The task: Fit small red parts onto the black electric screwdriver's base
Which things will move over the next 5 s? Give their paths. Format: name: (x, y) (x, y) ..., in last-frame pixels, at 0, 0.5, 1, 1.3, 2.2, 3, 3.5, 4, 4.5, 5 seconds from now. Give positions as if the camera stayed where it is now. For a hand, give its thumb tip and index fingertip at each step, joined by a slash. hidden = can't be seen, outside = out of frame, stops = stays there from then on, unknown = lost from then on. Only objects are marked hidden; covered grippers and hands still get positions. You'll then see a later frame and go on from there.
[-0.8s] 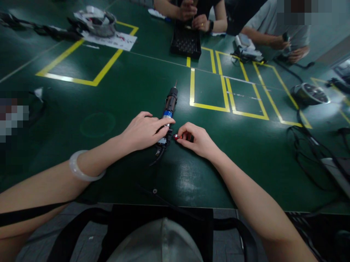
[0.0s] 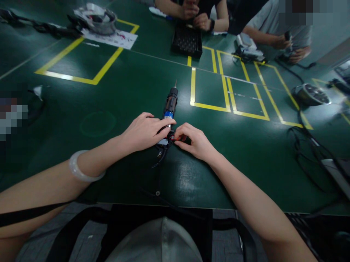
black and blue electric screwdriver: (169, 116) (169, 116) (167, 115) (158, 103) (106, 78) (136, 95) (173, 118) stops
small red switch part: (173, 138) (170, 138) (169, 139) (153, 124) (121, 100) (143, 111) (176, 134) (176, 139) (177, 142) (177, 143)
left hand: (170, 128)/(175, 122) (170, 128)/(176, 122) (166, 132)/(171, 122) (153, 118)/(159, 109) (116, 94)/(113, 83) (139, 111)/(141, 106) (171, 135)/(174, 130) (169, 130)/(173, 128) (170, 131)/(174, 126) (173, 138)/(176, 128)
right hand: (177, 142)/(176, 142) (175, 142)/(173, 143) (176, 147)/(172, 143) (177, 145)/(174, 141) (178, 143)/(175, 141) (179, 141)/(175, 141) (182, 139)/(178, 133) (178, 144)/(173, 135) (177, 146)/(179, 143) (176, 148)/(178, 144)

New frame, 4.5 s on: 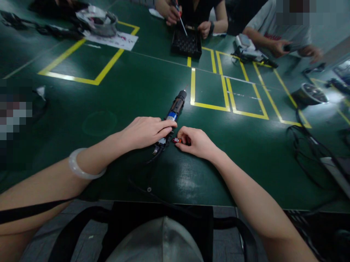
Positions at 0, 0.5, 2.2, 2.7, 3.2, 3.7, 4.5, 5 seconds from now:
black and blue electric screwdriver: (172, 116) (173, 118) (110, 81) (108, 80) (116, 83) (156, 104) (175, 119) (175, 119)
small red switch part: (177, 140) (178, 141) (115, 99) (121, 101) (128, 104) (162, 119) (183, 129) (188, 130)
left hand: (171, 130)/(175, 125) (174, 136)/(177, 127) (110, 94)/(114, 86) (118, 97)/(116, 86) (126, 100)/(125, 94) (158, 123)/(160, 114) (175, 137)/(178, 131) (175, 135)/(177, 131)
right hand: (178, 145)/(180, 142) (176, 146)/(178, 142) (178, 142)/(175, 140) (177, 142)/(174, 142) (177, 142)/(174, 142) (178, 138)/(175, 139) (183, 131)/(184, 131) (191, 132)/(187, 128)

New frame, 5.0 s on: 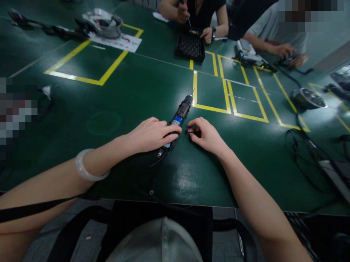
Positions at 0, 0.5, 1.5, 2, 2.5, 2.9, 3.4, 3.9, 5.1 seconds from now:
black and blue electric screwdriver: (178, 120) (177, 120) (177, 121) (166, 110) (136, 93) (112, 80) (113, 80) (118, 82) (174, 115)
small red switch part: (190, 131) (180, 144) (177, 144) (160, 130) (136, 111) (117, 98) (126, 102) (133, 103) (182, 119)
left hand: (177, 135)/(180, 132) (175, 133)/(179, 130) (176, 137)/(179, 130) (159, 124)/(167, 117) unknown
right hand: (192, 134)/(189, 129) (180, 149)/(183, 145) (181, 148)/(181, 147) (180, 146)/(180, 144) (181, 143)/(181, 145) (181, 143)/(180, 146) (180, 143)/(179, 146) (180, 143)/(179, 146) (190, 129)/(187, 121)

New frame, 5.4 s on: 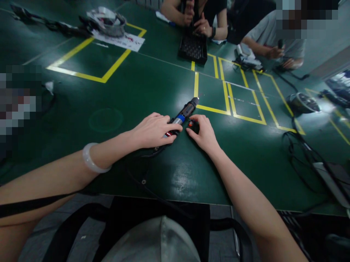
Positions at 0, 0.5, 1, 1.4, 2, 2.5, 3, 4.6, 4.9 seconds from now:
black and blue electric screwdriver: (180, 119) (174, 113) (174, 114) (174, 114) (174, 114) (174, 114) (139, 84) hidden (131, 86)
small red switch part: (191, 124) (193, 128) (178, 134) (176, 136) (174, 135) (171, 134) (139, 102) hidden (138, 105)
left hand: (175, 136)/(180, 130) (173, 128)/(176, 122) (173, 124)/(177, 122) (173, 125)/(177, 122) (173, 125)/(177, 122) (169, 129)/(174, 122) (137, 97)/(141, 90) unknown
right hand: (190, 129)/(188, 121) (190, 131)/(191, 123) (179, 138)/(181, 137) (176, 139)/(177, 139) (178, 139)/(174, 137) (178, 142)/(176, 139) (182, 138)/(179, 136) stops

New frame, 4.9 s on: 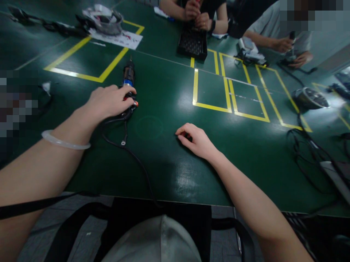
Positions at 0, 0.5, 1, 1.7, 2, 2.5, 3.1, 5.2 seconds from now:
black and blue electric screwdriver: (128, 84) (158, 105) (170, 115) (170, 116) (170, 115) (170, 116) (170, 116) (111, 82)
small red switch part: (136, 104) (163, 126) (178, 138) (180, 138) (178, 138) (176, 138) (177, 138) (123, 103)
left hand: (134, 99)/(134, 92) (160, 123)/(161, 114) (177, 137)/(174, 124) (171, 130)/(177, 122) (171, 131)/(177, 121) (171, 130)/(177, 121) (174, 134)/(177, 121) (122, 99)/(120, 95)

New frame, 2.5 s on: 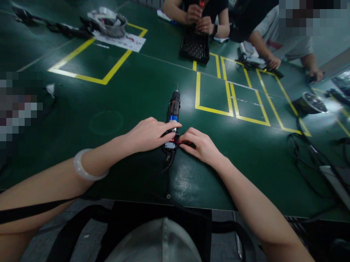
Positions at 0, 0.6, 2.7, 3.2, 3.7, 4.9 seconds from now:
black and blue electric screwdriver: (173, 119) (173, 119) (116, 85) (168, 112) (175, 118) (174, 118)
small red switch part: (180, 142) (181, 142) (127, 105) (174, 136) (182, 141) (175, 140)
left hand: (175, 134)/(180, 124) (177, 137)/(180, 124) (126, 102)/(124, 98) (173, 134)/(170, 125) (175, 132)/(179, 125) (174, 131)/(180, 121)

